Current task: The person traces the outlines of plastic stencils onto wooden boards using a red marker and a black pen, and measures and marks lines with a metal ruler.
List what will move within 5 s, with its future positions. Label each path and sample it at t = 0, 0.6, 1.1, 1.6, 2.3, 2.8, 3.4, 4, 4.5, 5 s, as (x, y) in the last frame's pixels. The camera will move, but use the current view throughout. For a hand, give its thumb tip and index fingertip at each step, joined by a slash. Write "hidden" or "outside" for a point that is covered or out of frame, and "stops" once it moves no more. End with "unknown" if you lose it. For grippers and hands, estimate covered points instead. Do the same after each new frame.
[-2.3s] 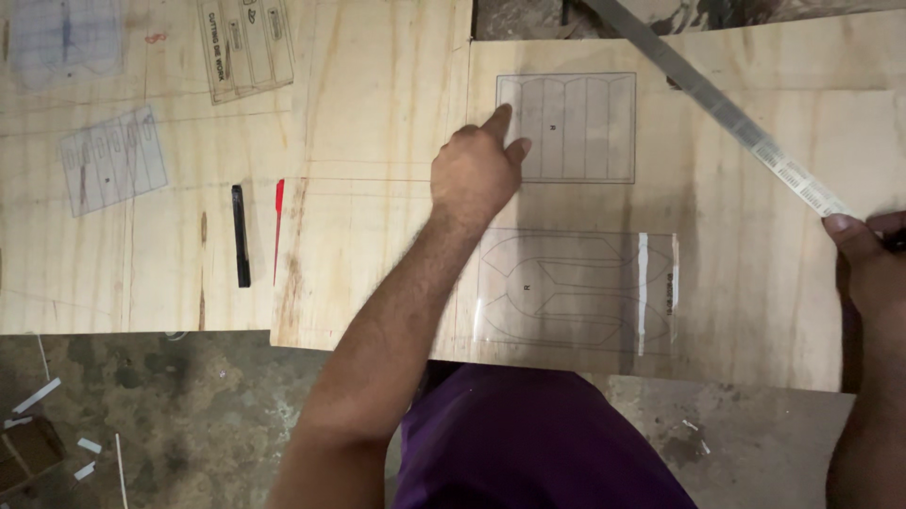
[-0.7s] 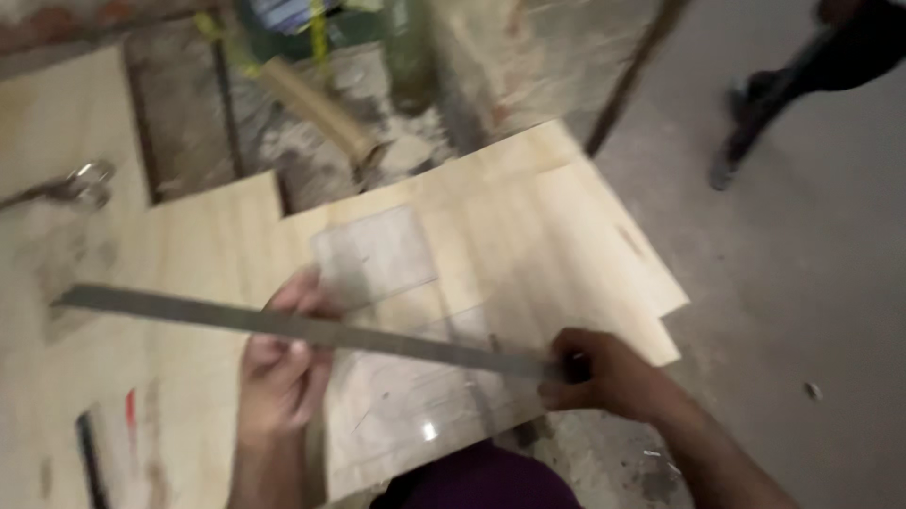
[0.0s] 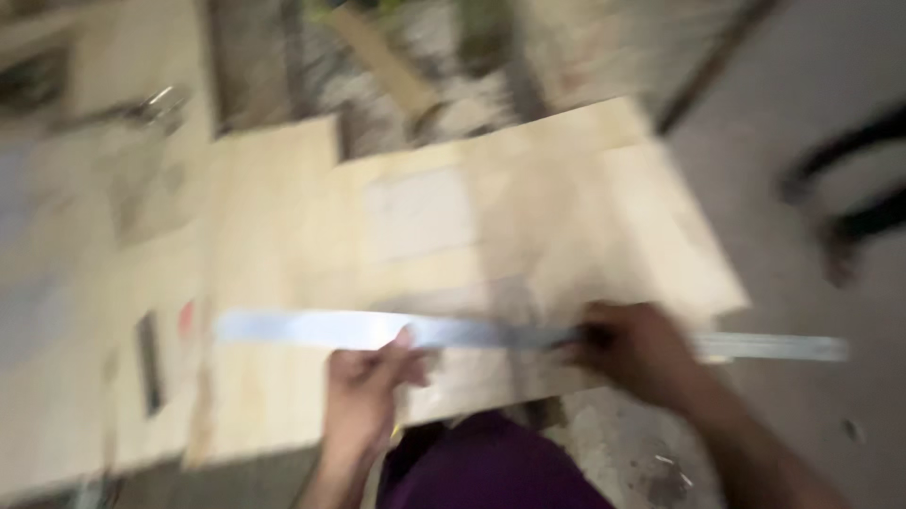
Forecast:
long steel ruler: (524, 336) (564, 301) (562, 303) (561, 302) (579, 307) (572, 307) (571, 309) (566, 308) (577, 302) (577, 304)
left hand: (400, 347)/(403, 344) (461, 445)/(438, 386) (497, 417)/(457, 361) (506, 419)/(463, 367) (486, 394)/(456, 360) (482, 393)/(455, 360) (482, 393)/(454, 358) (479, 395)/(449, 360) (490, 391)/(456, 359) (492, 393)/(457, 362)
right hand: (564, 356)/(585, 352) (601, 344)/(621, 335) (601, 348)/(622, 341) (599, 344)/(622, 339) (608, 318)/(635, 308) (594, 315)/(616, 304) (595, 318)/(635, 320) (590, 319)/(618, 303) (607, 303)/(645, 306) (611, 305)/(652, 307)

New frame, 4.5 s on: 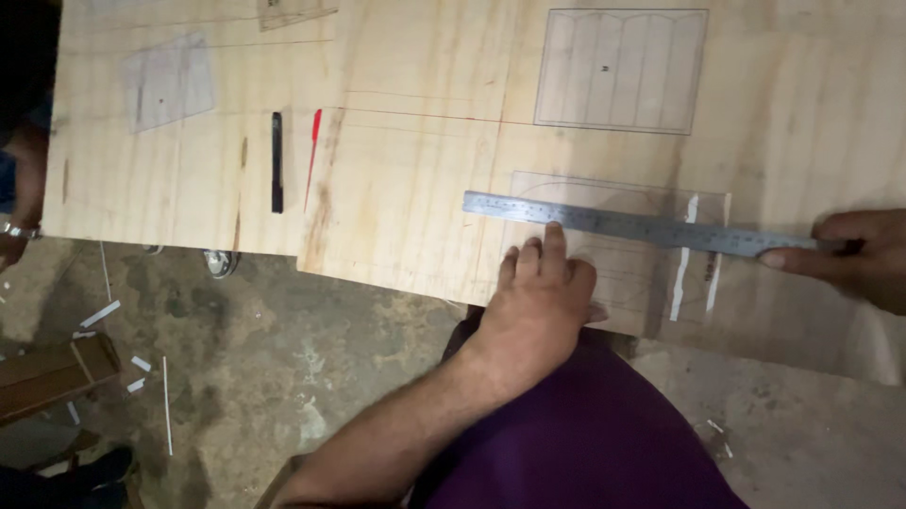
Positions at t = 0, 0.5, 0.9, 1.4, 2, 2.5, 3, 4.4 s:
long steel ruler: (722, 240) (725, 243) (730, 247) (733, 249) (726, 242) (777, 242) (704, 374) (680, 386)
left hand: (603, 312)/(574, 266) (604, 315)/(572, 269) (604, 320)/(572, 271) (606, 322)/(573, 275) (614, 322)/(575, 270) (574, 301)/(562, 243) (605, 300)/(631, 265) (617, 286)/(652, 240)
right hand: (766, 252)/(819, 270) (772, 257)/(833, 274) (768, 262)/(831, 282) (772, 268)/(837, 288) (762, 265)/(798, 271) (826, 385)/(842, 385) (693, 463)/(700, 479) (657, 435)/(669, 461)

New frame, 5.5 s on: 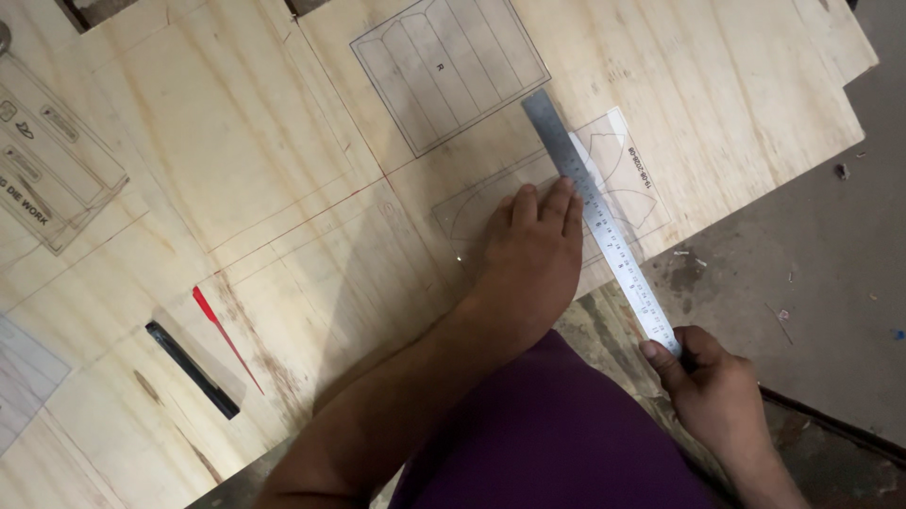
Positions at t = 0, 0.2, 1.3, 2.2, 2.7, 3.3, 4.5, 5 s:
long steel ruler: (640, 294) (640, 292) (640, 289) (636, 285) (639, 287) (564, 174) (296, 430) (460, 330)
red pen: (226, 336) (226, 336) (226, 336) (226, 336) (226, 336) (226, 336) (261, 169) (662, 39)
left hand: (562, 246)/(570, 190) (561, 247)/(569, 188) (566, 241)/(575, 188) (564, 234)/(569, 183) (562, 237)/(570, 188) (554, 265)/(547, 232) (304, 462)/(325, 470) (466, 344)/(469, 355)
right hand: (645, 344)/(663, 360) (646, 343)/(665, 361) (643, 343)/(656, 352) (639, 337)/(651, 344) (640, 336)/(650, 345) (621, 282)/(633, 287) (300, 143)/(233, 81) (674, 58)/(637, 71)

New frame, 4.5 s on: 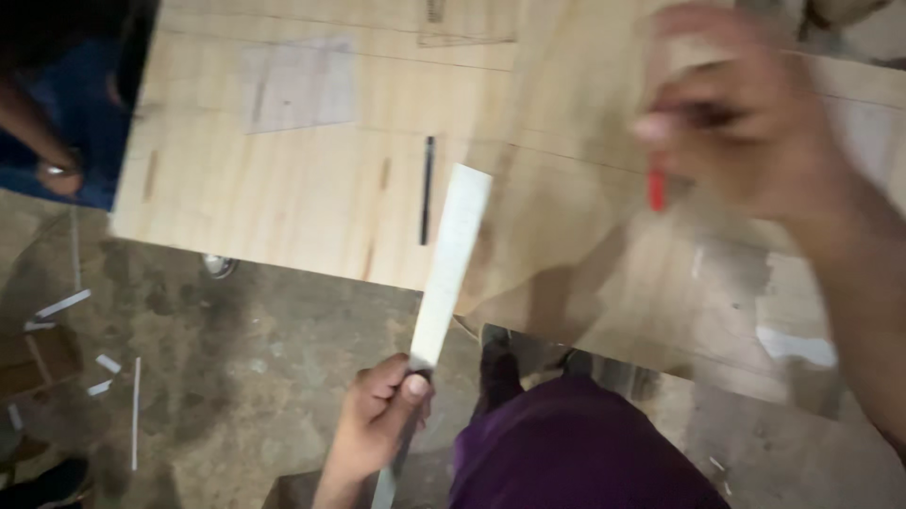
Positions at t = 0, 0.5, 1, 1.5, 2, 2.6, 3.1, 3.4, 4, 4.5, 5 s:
long steel ruler: (426, 346) (618, 375) (619, 370) (635, 354) (643, 365) (636, 369) (633, 367) (633, 366) (633, 364) (629, 357) (629, 358)
red pen: (657, 134) outside outside (783, 240) (800, 204) (838, 94) (796, 121) (795, 129) (790, 122) outside (841, 122)
clear rectangular stencil with parallel strip outlines: (864, 156) (864, 156) (864, 156) (864, 156) (864, 156) (864, 156) (864, 156) (864, 156) (864, 156) (864, 156) (854, 125)
left hand: (419, 377)/(422, 396) (618, 391)/(608, 402) (638, 374)/(630, 381) (654, 361)/(627, 346) (674, 356)/(649, 325) (661, 355)/(640, 328) (661, 355)/(635, 335) (658, 354)/(636, 335) (659, 352)/(637, 330) (654, 349)/(624, 326) (654, 346)/(623, 325)
right hand: (659, 136)/(664, 61) outside (833, 280)/(835, 242) (735, 244)/(723, 208) (751, 209)/(726, 185) (835, 71)/(779, 96) (725, 148)/(716, 143) (727, 156)/(718, 150) (730, 156)/(719, 151) (849, 82)/(836, 57) (786, 149)/(798, 98)

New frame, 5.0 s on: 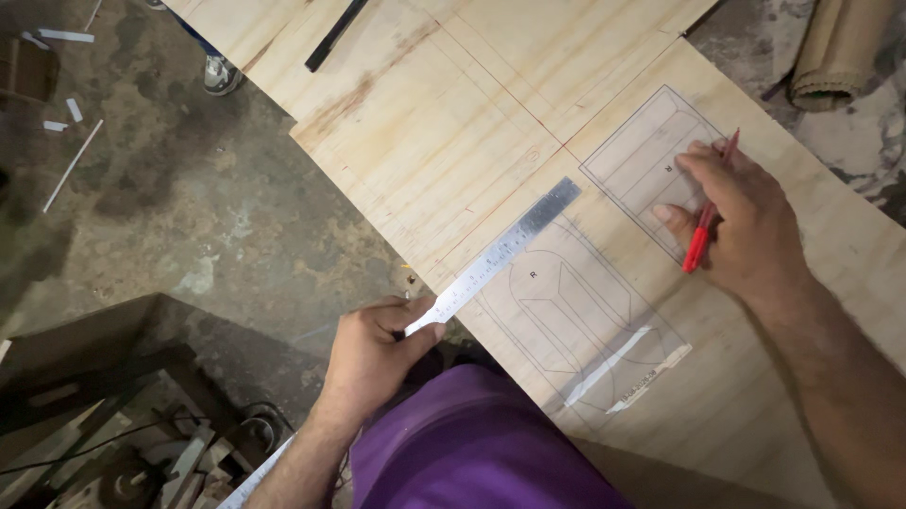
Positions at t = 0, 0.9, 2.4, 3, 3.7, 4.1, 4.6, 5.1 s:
red pen: (711, 202) (716, 199) (718, 199) (722, 200) (733, 190) (722, 199) stops
clear rectangular stencil with parallel strip outlines: (677, 177) (682, 171) (682, 171) (686, 172) (694, 161) (687, 169) stops
left hand: (439, 328)/(430, 299) (437, 329)/(429, 300) (439, 333)/(434, 303) (444, 333)/(438, 302) (448, 331)/(448, 303) (445, 333)/(442, 303) stops
right hand: (658, 210)/(684, 160) (665, 207)/(690, 156) (666, 207)/(692, 156) (672, 210)/(698, 159) (681, 197)/(703, 150) (673, 205)/(695, 154) stops

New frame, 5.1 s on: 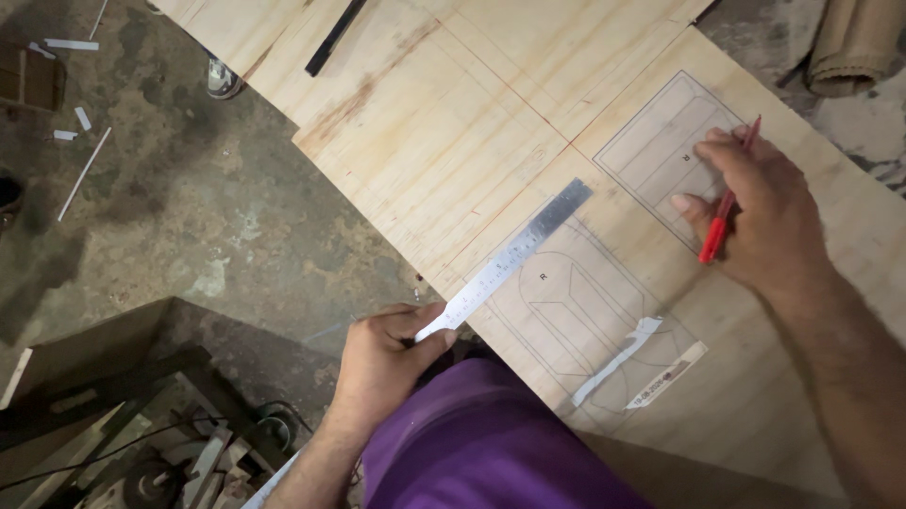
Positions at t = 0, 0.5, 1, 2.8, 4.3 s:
long steel ruler: (422, 334) (424, 334) (422, 334) (454, 402) (466, 438)
red pen: (729, 192) (728, 196) (726, 197) (832, 457) (818, 414)
clear rectangular stencil with parallel strip outlines: (694, 164) (694, 167) (692, 169) (709, 204) (709, 204)
left hand: (449, 336)/(441, 305) (450, 335)/(446, 307) (448, 336)/(444, 312) (479, 414)/(482, 385) (488, 441)/(482, 401)
right hand: (677, 202)/(703, 150) (674, 202)/(703, 153) (671, 204)/(700, 156) (778, 402)/(828, 374) (754, 385)/(794, 347)

